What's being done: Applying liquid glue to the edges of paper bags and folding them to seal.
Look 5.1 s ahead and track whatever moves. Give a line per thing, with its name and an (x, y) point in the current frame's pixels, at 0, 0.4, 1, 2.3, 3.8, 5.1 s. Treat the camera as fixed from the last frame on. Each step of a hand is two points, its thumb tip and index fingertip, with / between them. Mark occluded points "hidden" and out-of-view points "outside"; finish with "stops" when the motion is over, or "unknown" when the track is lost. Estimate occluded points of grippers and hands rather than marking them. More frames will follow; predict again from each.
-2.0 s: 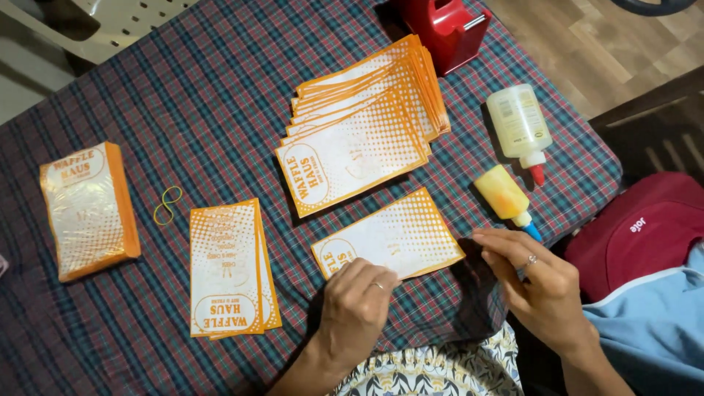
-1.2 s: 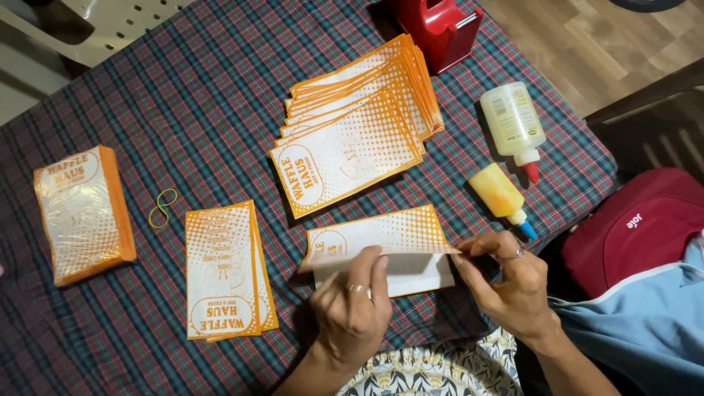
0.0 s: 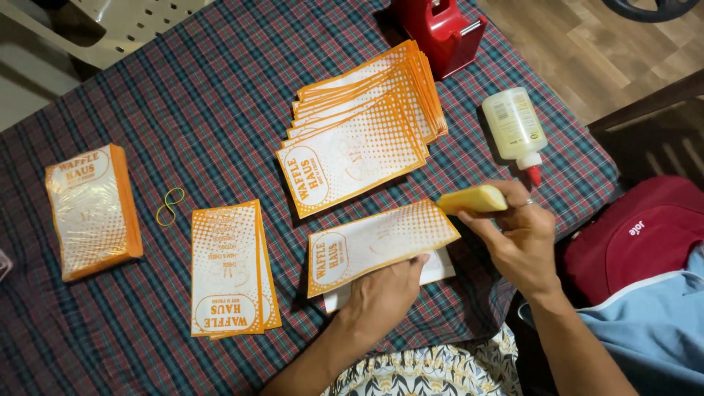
small yellow glue bottle with blue tip: (473, 200) (469, 192) (481, 242) (368, 293) (490, 204) (490, 204)
orange and white Waffle Haus paper bag: (382, 249) (379, 241) (378, 241) (377, 235) (378, 245) (379, 247)
left hand: (427, 258)/(408, 271) (423, 264)/(395, 227) (426, 261)/(410, 245) (394, 230)/(383, 270) (355, 295)/(361, 285) (355, 293)/(354, 288)
right hand: (462, 214)/(474, 194) (462, 201)/(472, 180) (482, 258)/(510, 260) (374, 308)/(373, 279) (443, 285)/(433, 269) (442, 273)/(425, 209)

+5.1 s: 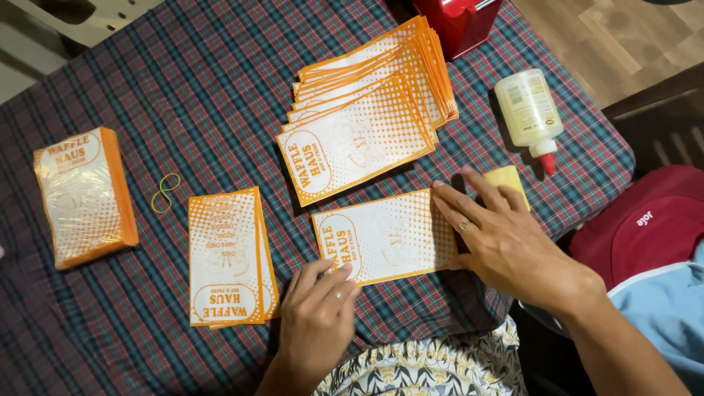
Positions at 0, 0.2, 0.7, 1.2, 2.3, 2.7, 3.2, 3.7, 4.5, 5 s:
small yellow glue bottle with blue tip: (508, 185) (508, 185) (508, 185) (508, 185) (508, 185) (508, 185) (508, 185) (508, 185) (495, 178) (475, 170)
orange and white Waffle Haus paper bag: (383, 236) (383, 238) (387, 239) (388, 240) (225, 261) (220, 258) stops
orange and white Waffle Haus paper bag: (355, 141) (355, 141) (355, 141) (355, 141) (348, 138) (359, 174) (391, 229) (387, 233) (385, 224) (383, 217)
left hand: (358, 283)/(357, 278) (413, 245)/(412, 213) (343, 238)/(333, 207) (428, 295)/(391, 228) (216, 261)/(162, 241) (321, 247)/(289, 227) (413, 283)/(392, 261) (423, 253)/(423, 234) (432, 235)/(404, 253) (427, 241)/(404, 251)
right hand: (448, 264)/(432, 197) (460, 251)/(431, 197) (452, 261)/(434, 199) (447, 280)/(429, 229) (387, 150)/(390, 147) (416, 203)/(406, 192) (442, 254)/(441, 248) (489, 204)/(493, 204) (492, 190)/(504, 214) (474, 176)/(489, 154)

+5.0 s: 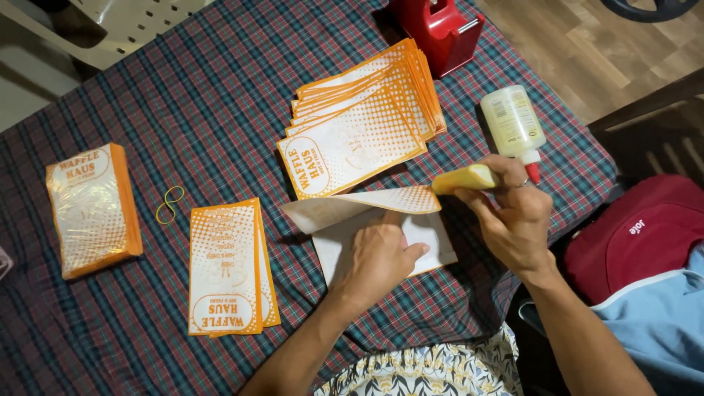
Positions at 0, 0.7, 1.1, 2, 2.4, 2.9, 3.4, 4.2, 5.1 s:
small yellow glue bottle with blue tip: (464, 180) (487, 229) (490, 239) (356, 286) (485, 209) (480, 197) stops
orange and white Waffle Haus paper bag: (380, 228) (380, 228) (375, 222) (373, 225) (386, 240) (380, 238) (378, 238) (383, 241) (386, 247)
left hand: (423, 250)/(401, 260) (428, 247)/(401, 247) (420, 242)/(412, 191) (401, 222)/(398, 253) (441, 303)/(432, 317) (368, 292)/(368, 286) (365, 289)/(368, 283) (410, 254)/(402, 247) (436, 309)/(383, 216)
right hand: (465, 187)/(478, 166) (487, 245)/(500, 220) (490, 256)/(504, 223) (368, 295)/(371, 266) (497, 201)/(506, 174) (449, 264)/(443, 252) (447, 268)/(436, 256) (450, 260)/(423, 198) (456, 287)/(417, 208)

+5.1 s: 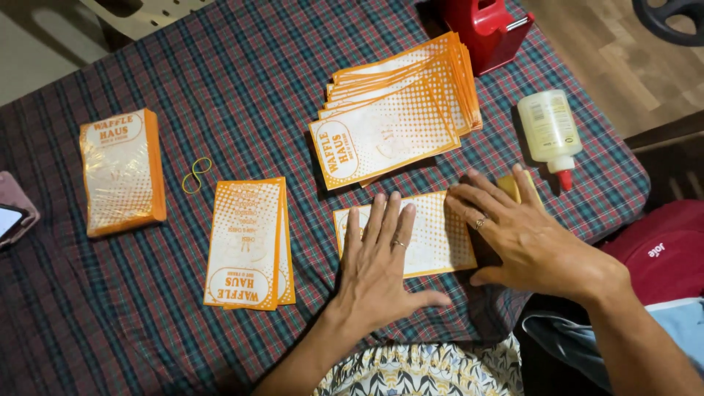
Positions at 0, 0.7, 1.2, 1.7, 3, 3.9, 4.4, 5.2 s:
small yellow glue bottle with blue tip: (516, 189) (516, 189) (516, 189) (516, 189) (516, 189) (517, 191) (494, 176) (511, 223)
orange and white Waffle Haus paper bag: (407, 236) (384, 261) (241, 242) stops
orange and white Waffle Haus paper bag: (385, 134) (385, 134) (391, 132) (397, 204) (390, 221) (394, 210) stops
left hand: (452, 303)/(408, 205) (347, 281)/(364, 283) (255, 212)/(210, 183) (421, 254)/(404, 232) (436, 259)/(440, 255) (435, 232)/(428, 185) (439, 226)/(416, 216) (441, 241)/(414, 197)
right hand: (472, 285)/(443, 200) (414, 155)/(403, 132) (428, 148)/(428, 153) (433, 229)/(438, 224) (488, 229)/(471, 225) (501, 207)/(523, 185) (491, 188)/(505, 170) (503, 245)/(514, 216)

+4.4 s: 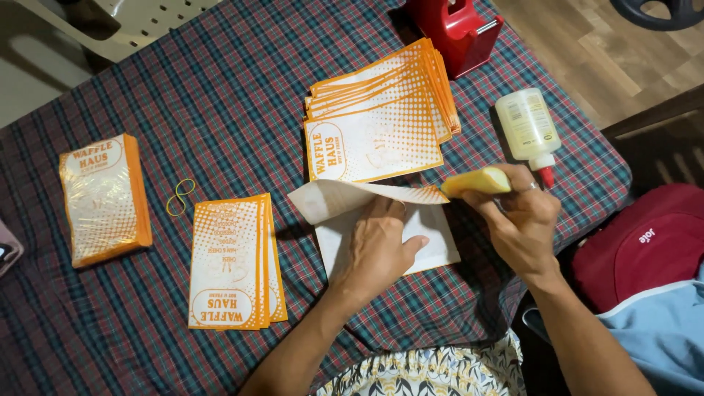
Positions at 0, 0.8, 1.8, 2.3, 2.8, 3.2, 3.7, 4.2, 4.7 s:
small yellow glue bottle with blue tip: (475, 184) (495, 231) (352, 281) (493, 209) (500, 198) stops
orange and white Waffle Haus paper bag: (382, 222) (379, 224) (382, 224) (389, 239) stops
left hand: (427, 234)/(404, 225) (432, 248)/(402, 204) (388, 219)/(382, 235) (440, 313)/(441, 307) (367, 282)/(374, 273) (368, 282)/(374, 272) (373, 281)/(372, 271) (384, 232)/(375, 199) (419, 286)/(376, 216)
right hand: (476, 192)/(488, 173) (491, 249)/(500, 219) (361, 289)/(360, 266) (500, 199)/(505, 172) (452, 274)/(441, 258) (451, 269)/(444, 257) (446, 261)/(428, 195) stops

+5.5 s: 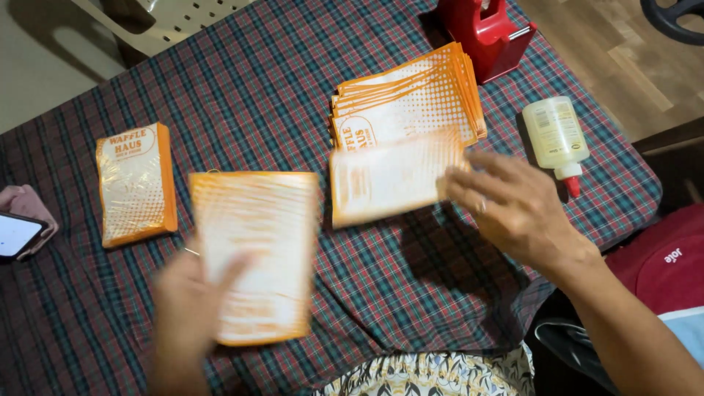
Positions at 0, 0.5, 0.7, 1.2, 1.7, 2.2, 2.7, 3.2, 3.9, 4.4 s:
small yellow glue bottle with blue tip: (526, 197) (526, 197) (526, 197) (528, 201) (532, 192) (511, 188) (518, 201) (535, 236) (443, 267) (386, 277)
orange and white Waffle Haus paper bag: (255, 255) (239, 239) stops
orange and white Waffle Haus paper bag: (397, 177) (412, 236) (409, 238) (411, 234) (405, 233) (406, 226) stops
left hand: (248, 259)/(234, 233) (433, 305)/(439, 302) (474, 298)/(463, 290) (451, 253)/(442, 226) (449, 245)/(433, 257) (444, 244)/(426, 217) (452, 249)/(438, 186) (452, 249)/(418, 266) (434, 226)/(412, 242) (412, 236)/(417, 243)
right hand: (455, 191)/(447, 186) (457, 244)/(476, 254) (459, 245)/(474, 254) (515, 219)/(541, 185) (522, 208)/(537, 183) (499, 202)/(516, 181) (507, 219)/(516, 200) (530, 257)/(541, 231) (444, 280)/(447, 258) (392, 295)/(396, 267)

